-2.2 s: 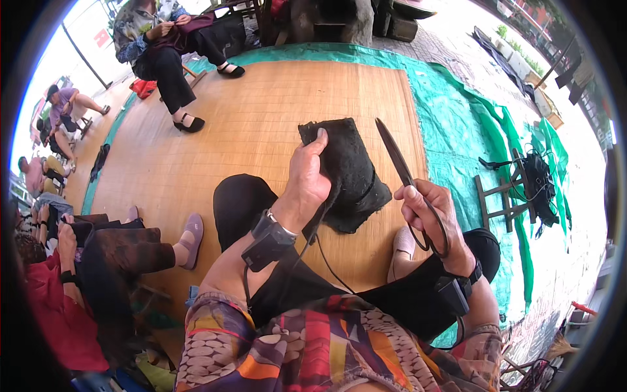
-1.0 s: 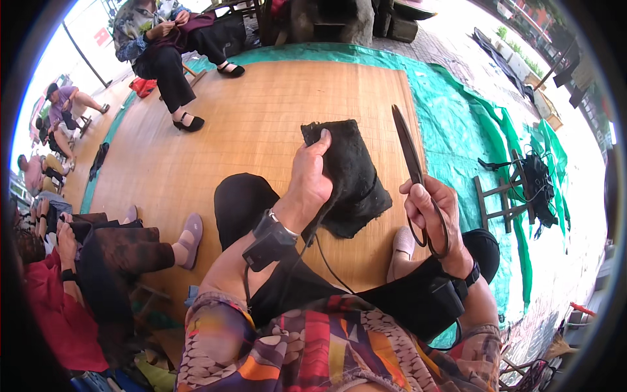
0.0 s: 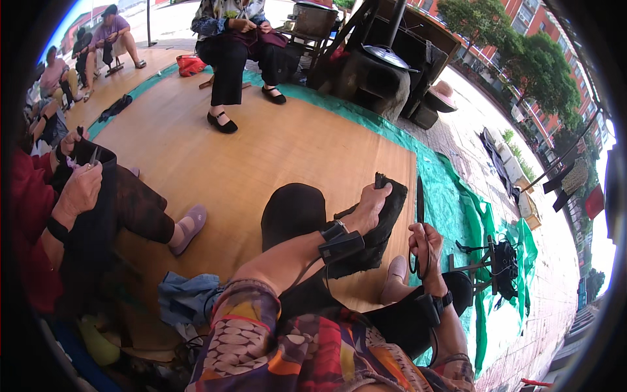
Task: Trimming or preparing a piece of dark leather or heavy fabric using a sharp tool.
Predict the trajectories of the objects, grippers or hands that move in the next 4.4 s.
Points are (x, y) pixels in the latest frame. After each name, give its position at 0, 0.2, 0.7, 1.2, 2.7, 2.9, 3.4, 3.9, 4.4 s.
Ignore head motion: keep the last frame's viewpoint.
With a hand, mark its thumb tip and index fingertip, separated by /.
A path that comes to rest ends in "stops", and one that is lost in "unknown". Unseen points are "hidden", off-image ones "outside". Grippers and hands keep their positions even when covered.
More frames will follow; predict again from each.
black fabric piece: (384, 223) (383, 224) (371, 233) (377, 230) (375, 212) (368, 206) (368, 208) (375, 213) (376, 215)
large black scissors: (421, 225) (413, 229) (417, 228) (424, 215) (410, 224) (419, 223) (418, 220) (407, 224) (403, 227)
left hand: (390, 184)/(391, 189) (387, 186)/(388, 190) (378, 193)/(377, 197) (382, 203)/(385, 206) (369, 173)/(373, 175) (358, 168)/(363, 169) (363, 172)/(366, 174) (372, 178)/(375, 182) (373, 179)/(375, 182)
right hand: (416, 224)/(410, 234) (410, 228)/(403, 236) (414, 228)/(405, 236) (421, 212)/(416, 228) (416, 223)/(402, 235) (422, 222)/(407, 233) (421, 219)/(406, 232) (410, 222)/(399, 240) (404, 226)/(396, 243)

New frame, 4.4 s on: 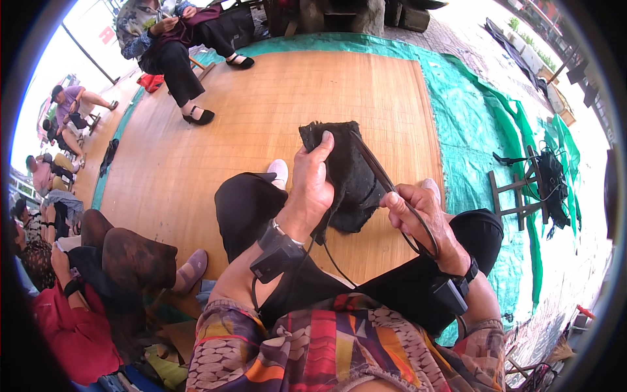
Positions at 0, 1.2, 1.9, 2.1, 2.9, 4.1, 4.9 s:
right hand: (387, 193)/(389, 211) (400, 187)/(395, 207) (394, 194)/(389, 210) (388, 195)/(388, 214) stops

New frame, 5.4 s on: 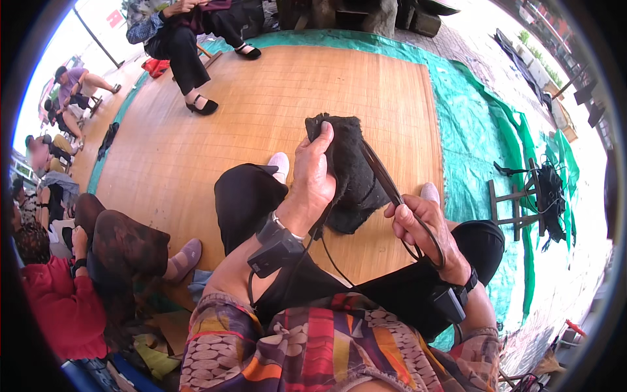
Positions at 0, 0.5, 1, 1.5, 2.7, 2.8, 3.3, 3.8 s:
left hand: (329, 123)/(341, 125) (329, 122)/(333, 127) (322, 120)/(331, 122) (324, 121)/(335, 123) (314, 119)/(328, 118) (310, 118)/(326, 117) (342, 125)/(346, 127) (346, 129)/(346, 130)
right hand: (398, 205)/(396, 223) (403, 202)/(403, 222) (400, 203)/(404, 223) (387, 214)/(399, 225) (384, 220)/(400, 227) (387, 218)/(403, 226) (385, 217)/(400, 220) (389, 213)/(407, 213)

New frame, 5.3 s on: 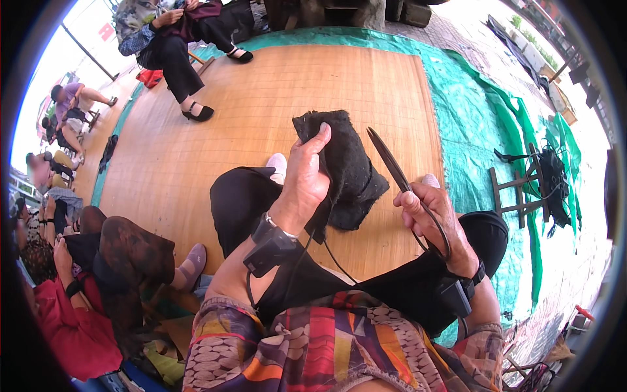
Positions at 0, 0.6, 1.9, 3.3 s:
large black scissors: (407, 190) (398, 193) (392, 197) (393, 203)
right hand: (403, 192)/(407, 212) (395, 200)/(403, 215) (386, 207)/(399, 216) (381, 214)/(400, 219)

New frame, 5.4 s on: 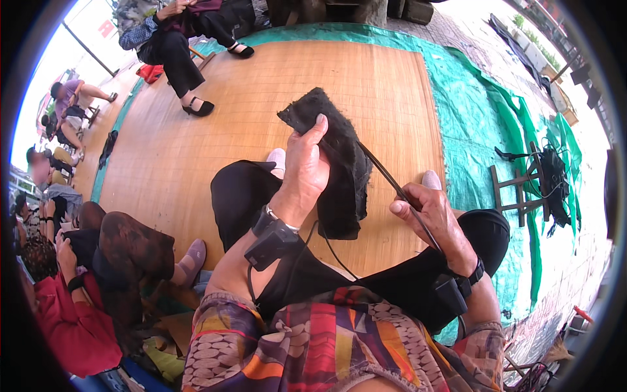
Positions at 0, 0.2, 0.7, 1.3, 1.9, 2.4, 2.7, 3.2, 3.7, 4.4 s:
large black scissors: (400, 192) (397, 196) (397, 196) (404, 207) (405, 198) (393, 200) (395, 199) stops
left hand: (324, 116)/(325, 110) (330, 118)/(331, 112) (325, 117)/(328, 112) (341, 120)/(342, 119) (343, 120)/(344, 120) (326, 124)/(328, 125) (329, 124)/(332, 124) (335, 125)/(336, 125) stops
right hand: (388, 207)/(407, 205) (384, 211)/(406, 208) (386, 210)/(406, 206) (389, 213)/(408, 211) (393, 206)/(412, 209) (376, 212)/(402, 207) (380, 211)/(404, 212) stops

